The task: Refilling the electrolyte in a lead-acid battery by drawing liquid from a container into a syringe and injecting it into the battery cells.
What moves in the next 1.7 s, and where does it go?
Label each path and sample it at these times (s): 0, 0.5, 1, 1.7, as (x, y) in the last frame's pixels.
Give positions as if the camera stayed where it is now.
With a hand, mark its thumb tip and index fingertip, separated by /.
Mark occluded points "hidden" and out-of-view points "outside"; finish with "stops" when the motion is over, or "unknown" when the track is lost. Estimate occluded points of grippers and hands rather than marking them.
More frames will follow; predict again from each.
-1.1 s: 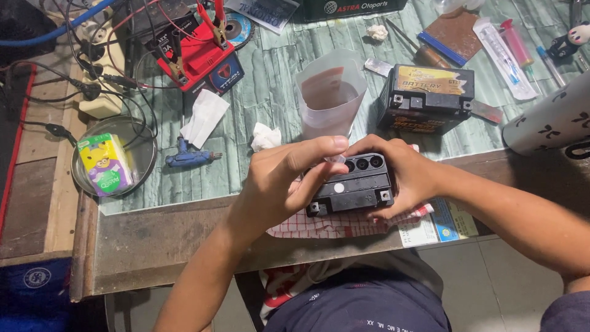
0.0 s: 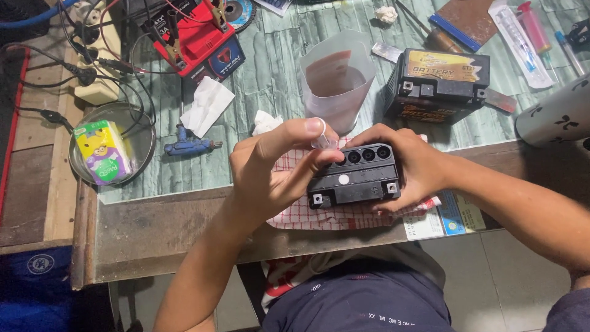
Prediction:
clear plastic syringe: (322, 139) (310, 144) (294, 151) (294, 149)
left hand: (337, 155)/(314, 127) (328, 157)/(291, 138) (314, 162)/(259, 152) (313, 162)/(259, 148)

